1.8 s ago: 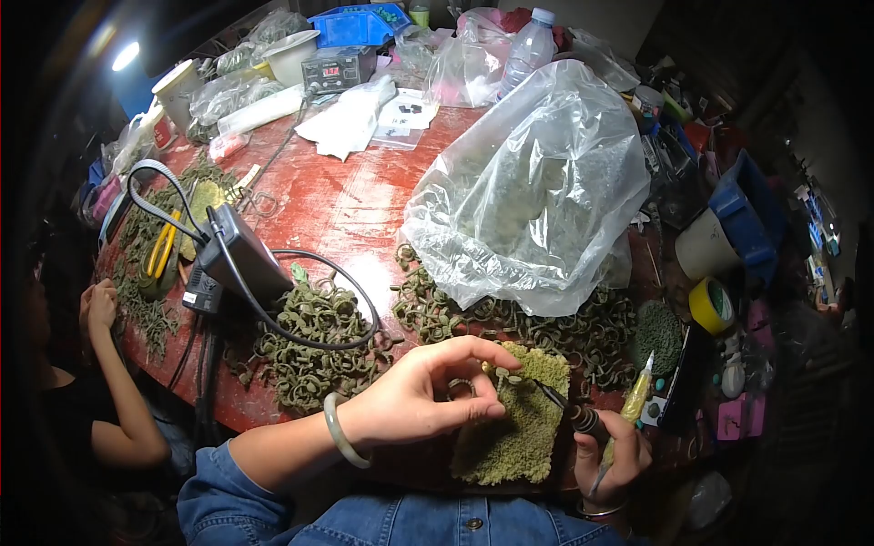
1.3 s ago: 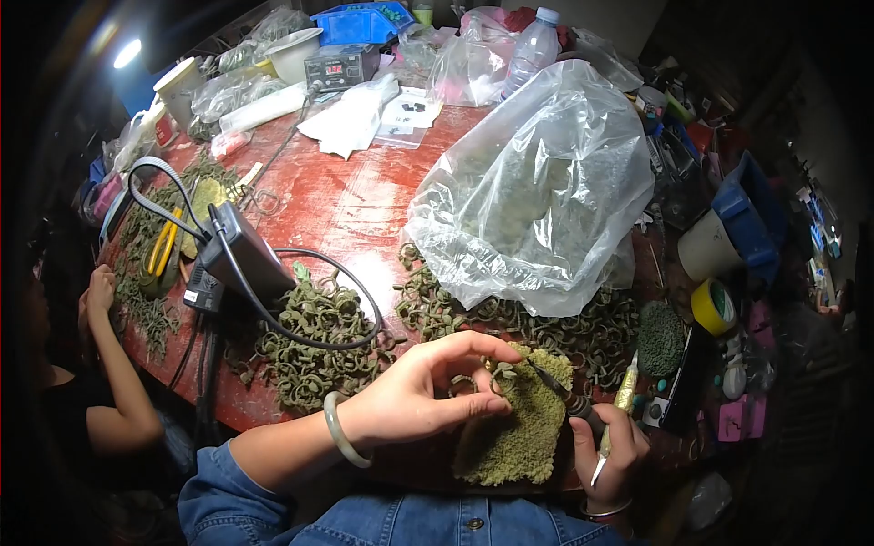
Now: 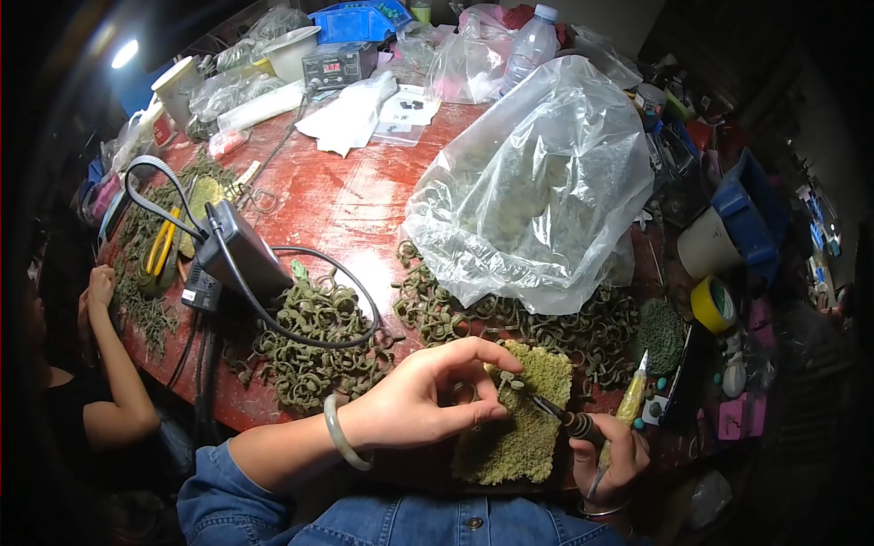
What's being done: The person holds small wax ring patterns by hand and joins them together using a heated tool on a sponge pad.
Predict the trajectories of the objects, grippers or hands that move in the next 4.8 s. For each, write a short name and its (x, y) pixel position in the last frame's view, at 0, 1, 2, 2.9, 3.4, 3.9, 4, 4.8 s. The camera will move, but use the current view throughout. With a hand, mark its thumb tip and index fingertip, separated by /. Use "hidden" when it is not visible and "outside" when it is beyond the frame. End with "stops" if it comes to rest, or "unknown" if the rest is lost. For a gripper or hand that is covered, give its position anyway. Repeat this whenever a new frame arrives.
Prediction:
soldering iron with black handle: (578, 425) (581, 402) stops
right hand: (562, 438)/(592, 416) (574, 417)/(599, 407) stops

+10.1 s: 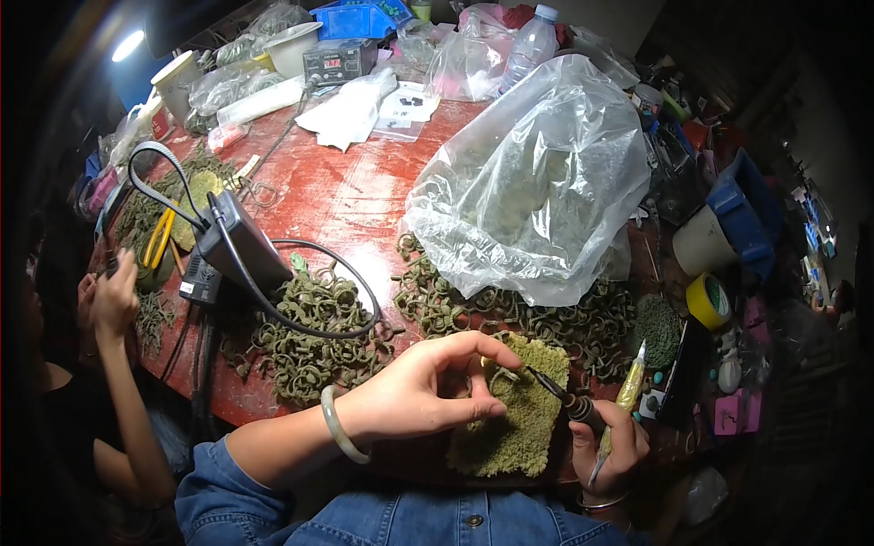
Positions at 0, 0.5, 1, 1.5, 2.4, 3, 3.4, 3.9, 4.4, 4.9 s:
green wax ring pattern: (501, 379) (499, 382) (498, 382) (498, 382) (500, 380) (501, 377) (452, 349) hidden hidden hidden
green wax ring pattern: hidden hidden hidden hidden hidden hidden hidden hidden (479, 368) (503, 372)
left hand: (500, 415)/(514, 366) (499, 418)/(513, 369) (499, 418)/(513, 370) (500, 418)/(512, 370) (499, 416)/(510, 368) (498, 411)/(509, 368) (492, 371)/(478, 344) (459, 359)/(454, 344) (475, 349)/(473, 357) (491, 377)/(498, 375)

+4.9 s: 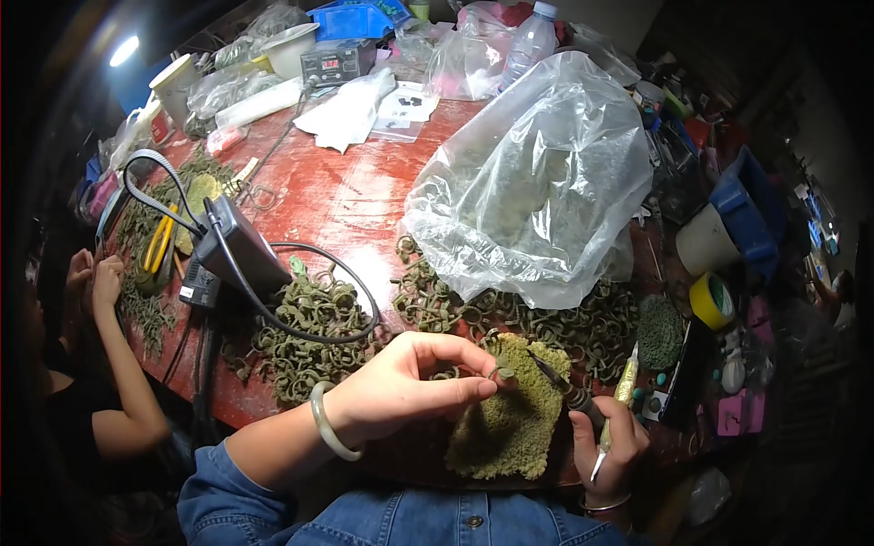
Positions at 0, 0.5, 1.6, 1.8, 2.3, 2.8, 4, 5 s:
left hand: (490, 382)/(497, 380) (491, 386)/(504, 375) (486, 406)/(509, 368) (490, 409)/(510, 366) (492, 412)/(510, 371) (491, 413)/(507, 376) (490, 400)/(497, 377) (488, 390)/(495, 372)

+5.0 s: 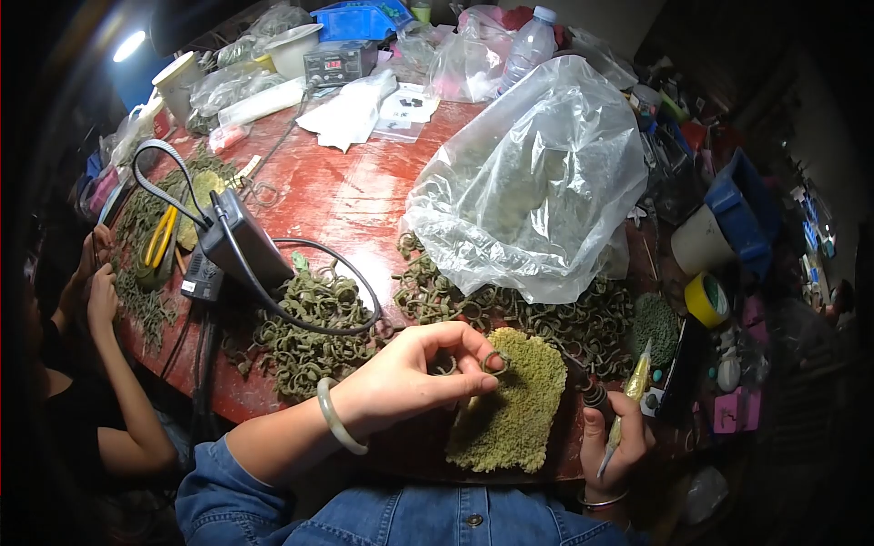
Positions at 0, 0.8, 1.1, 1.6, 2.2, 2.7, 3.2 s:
soldering iron with black handle: (593, 393) (578, 391) stops
yellow glue tube: (635, 382) (623, 377) stops
green wax ring pattern: (494, 363) (495, 366) (496, 367) (487, 378) (498, 359) (496, 362) (477, 346)
left hand: (488, 382)/(495, 365) (489, 383)/(494, 367) (492, 385)/(494, 375) (479, 387)/(484, 383) (489, 374)/(503, 368) (491, 378)/(495, 363) (483, 365)/(480, 341)

